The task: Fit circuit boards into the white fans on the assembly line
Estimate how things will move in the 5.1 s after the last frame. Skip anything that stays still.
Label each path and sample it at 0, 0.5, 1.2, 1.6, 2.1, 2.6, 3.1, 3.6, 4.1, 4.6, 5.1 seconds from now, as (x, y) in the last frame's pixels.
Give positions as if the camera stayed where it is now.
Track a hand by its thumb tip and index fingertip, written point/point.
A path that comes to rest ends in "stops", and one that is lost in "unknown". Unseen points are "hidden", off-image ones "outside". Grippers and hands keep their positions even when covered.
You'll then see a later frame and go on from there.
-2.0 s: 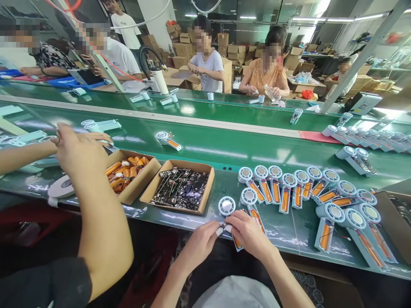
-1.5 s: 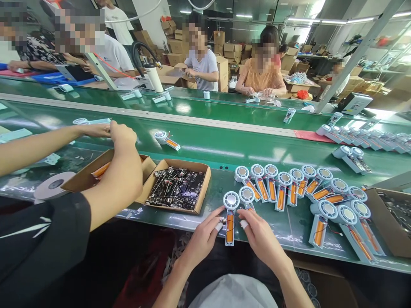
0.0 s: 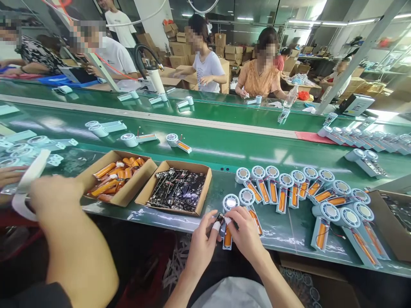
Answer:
black circuit board: (219, 222) (215, 226) (216, 222) (218, 223) (216, 222) (214, 223) (212, 225) (215, 224) (235, 238) (235, 251) (240, 238)
left hand: (218, 222)/(219, 214) (217, 225)/(222, 217) (214, 223)/(216, 210) (212, 225)/(222, 211) (210, 225)/(215, 211) (212, 227)/(221, 216) (214, 224)/(222, 216) (217, 223)/(223, 218) (219, 223)/(224, 216) (227, 221)/(227, 218) (223, 218)/(225, 209)
right hand: (230, 218)/(222, 219) (229, 217)/(223, 221) (241, 229)/(227, 226) (232, 228)/(225, 234) (228, 217)/(221, 219) (227, 218)/(223, 224) (227, 216)/(219, 217) (225, 216)/(218, 219) (228, 218)/(225, 217) (223, 231)/(221, 230) (236, 214)/(231, 213)

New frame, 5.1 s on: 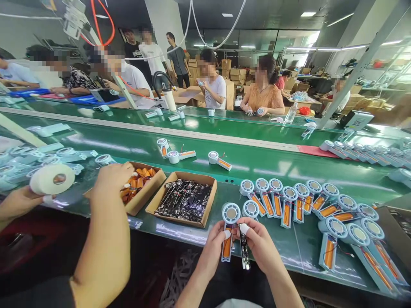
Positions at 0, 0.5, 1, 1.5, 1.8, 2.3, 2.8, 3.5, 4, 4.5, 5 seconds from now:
white handheld fan: (229, 230) (231, 224) (230, 225) (232, 226) (229, 224) (228, 224) (232, 223) (229, 217) (231, 210) stops
black circuit board: (245, 250) (245, 229) (237, 248) (239, 245) (241, 242) (241, 239) (239, 232) (236, 223) (218, 217) stops
white handheld fan: (253, 217) (253, 217) (253, 217) (253, 217) (253, 217) (253, 217) (253, 217) (253, 217) (253, 217) (258, 225) (255, 220)
left hand: (228, 230)/(230, 221) (232, 226)/(231, 220) (232, 224)/(233, 225) (236, 231)/(236, 220) (229, 225)/(232, 222) (229, 222)/(232, 220) (228, 220)/(232, 216) (222, 219)/(226, 226) (213, 191)/(210, 185) (206, 190)/(208, 189) (240, 229)/(241, 227)
right hand: (241, 224)/(237, 224) (240, 231)/(240, 220) (234, 252)/(235, 260) (238, 227)/(242, 250) (237, 243)/(236, 228) (244, 245)/(239, 226) (244, 244)/(241, 219) (238, 237)/(237, 216) (247, 240)/(247, 222) (268, 243)/(263, 230) (254, 229)/(248, 231)

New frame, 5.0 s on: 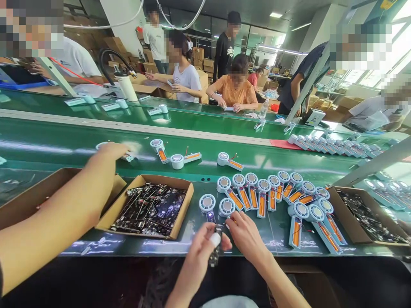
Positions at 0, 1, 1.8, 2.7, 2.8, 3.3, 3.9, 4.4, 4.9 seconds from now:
white handheld fan: (231, 217) (229, 231) (228, 235) (228, 235) (228, 235) (228, 235) (228, 227) stops
black circuit board: (216, 246) (211, 233) (209, 236) (212, 240) (212, 239) (210, 245) (217, 241) stops
left hand: (216, 230)/(217, 227) (212, 231)/(215, 232) (218, 233)/(220, 233) (221, 234)/(221, 247) (221, 234)/(221, 247) (218, 240)/(218, 252) (213, 247)/(219, 251) (218, 244)/(216, 258) (213, 247)/(219, 252)
right hand: (232, 225)/(225, 228) (237, 232)/(236, 237) (239, 238)/(226, 233) (229, 238)/(218, 238) (228, 239)/(217, 239) (229, 240)/(221, 242) (224, 239)/(222, 248) stops

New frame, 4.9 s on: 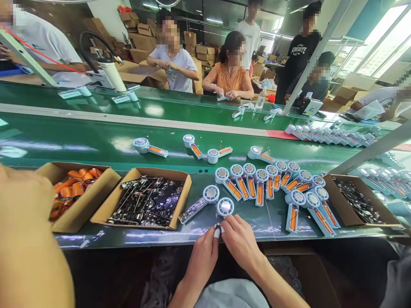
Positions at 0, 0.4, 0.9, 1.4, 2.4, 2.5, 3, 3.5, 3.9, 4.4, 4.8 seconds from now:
black circuit board: (218, 228) (217, 227) (217, 229) (208, 228) (211, 228) (211, 229) (212, 230) (208, 231) (207, 231) (209, 229) (209, 228)
left hand: (214, 234)/(220, 238) (211, 236)/(219, 240) (211, 234)/(220, 238) (206, 232)/(211, 222) (211, 231)/(212, 222) (211, 231)/(211, 221) (210, 236)/(215, 225) (209, 233)/(218, 224) (207, 232)/(215, 220) (201, 238)/(221, 226) (203, 237)/(220, 223)
right hand: (223, 227)/(223, 235) (226, 225)/(219, 228) (228, 225)/(218, 227) (230, 232)/(222, 238) (225, 224)/(218, 226) (224, 224)/(217, 226) (223, 223)/(217, 225) (223, 224)/(215, 225) (230, 221)/(222, 218) (227, 223)/(222, 226) (226, 223)/(217, 226)

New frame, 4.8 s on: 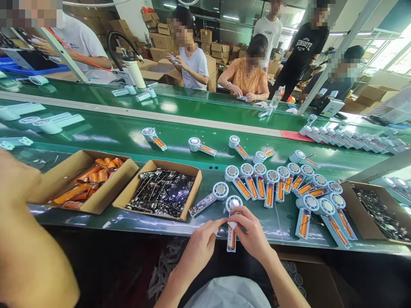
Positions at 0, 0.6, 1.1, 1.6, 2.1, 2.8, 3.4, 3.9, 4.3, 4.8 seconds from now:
black circuit board: (217, 224) (216, 223) (216, 225) (217, 227) (218, 225) (219, 227) (244, 244) (246, 220) (230, 242) (243, 241)
left hand: (211, 233)/(228, 220) (213, 228)/(218, 218) (214, 229)/(224, 219) (219, 227)/(226, 220) (222, 225)/(228, 220) (223, 225)/(230, 222) (232, 227)/(232, 220) (233, 220)/(231, 214) (228, 222)/(229, 216) (231, 231)/(233, 214)
right hand: (235, 221)/(226, 223) (233, 219)/(223, 217) (234, 221)/(226, 223) (231, 218)/(226, 222) (231, 218)/(228, 221) (230, 219)/(225, 221) (238, 222)/(234, 223) (243, 222)/(242, 212) (231, 244)/(232, 251) (238, 222)/(244, 249)

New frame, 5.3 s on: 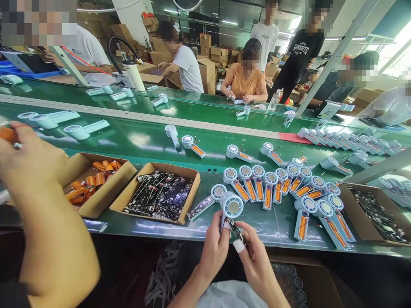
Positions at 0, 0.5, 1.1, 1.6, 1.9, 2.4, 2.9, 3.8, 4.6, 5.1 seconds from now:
white handheld fan: (208, 201) (208, 201) (208, 201) (208, 201) (213, 204) (212, 207) (213, 205) (214, 210) stops
black circuit board: (200, 208) (200, 208) (200, 208) (200, 208) (210, 208) (210, 211) (210, 210) (211, 220) (211, 216) (211, 217)
white handheld fan: (229, 219) (231, 218) (231, 218) (240, 215) (241, 216) (239, 212) stops
black circuit board: (237, 234) (236, 226) (232, 225) (242, 221) (242, 221) (240, 218) stops
left hand: (227, 222)/(228, 214) (227, 221)/(229, 210) (229, 221)/(232, 215) (225, 218)/(230, 212) (203, 217)/(206, 204) (209, 224)/(211, 215) (208, 223)/(211, 214) (211, 228)/(212, 218) (210, 224)/(215, 211) (210, 224)/(214, 212)
right hand: (239, 240)/(235, 224) (241, 238)/(237, 219) (239, 245)/(237, 220) (240, 241)/(247, 219) (246, 236)/(246, 217) (245, 233)/(239, 220) (244, 233)/(239, 220) (244, 232)/(241, 217) (244, 230)/(238, 214) (242, 229)/(238, 214)

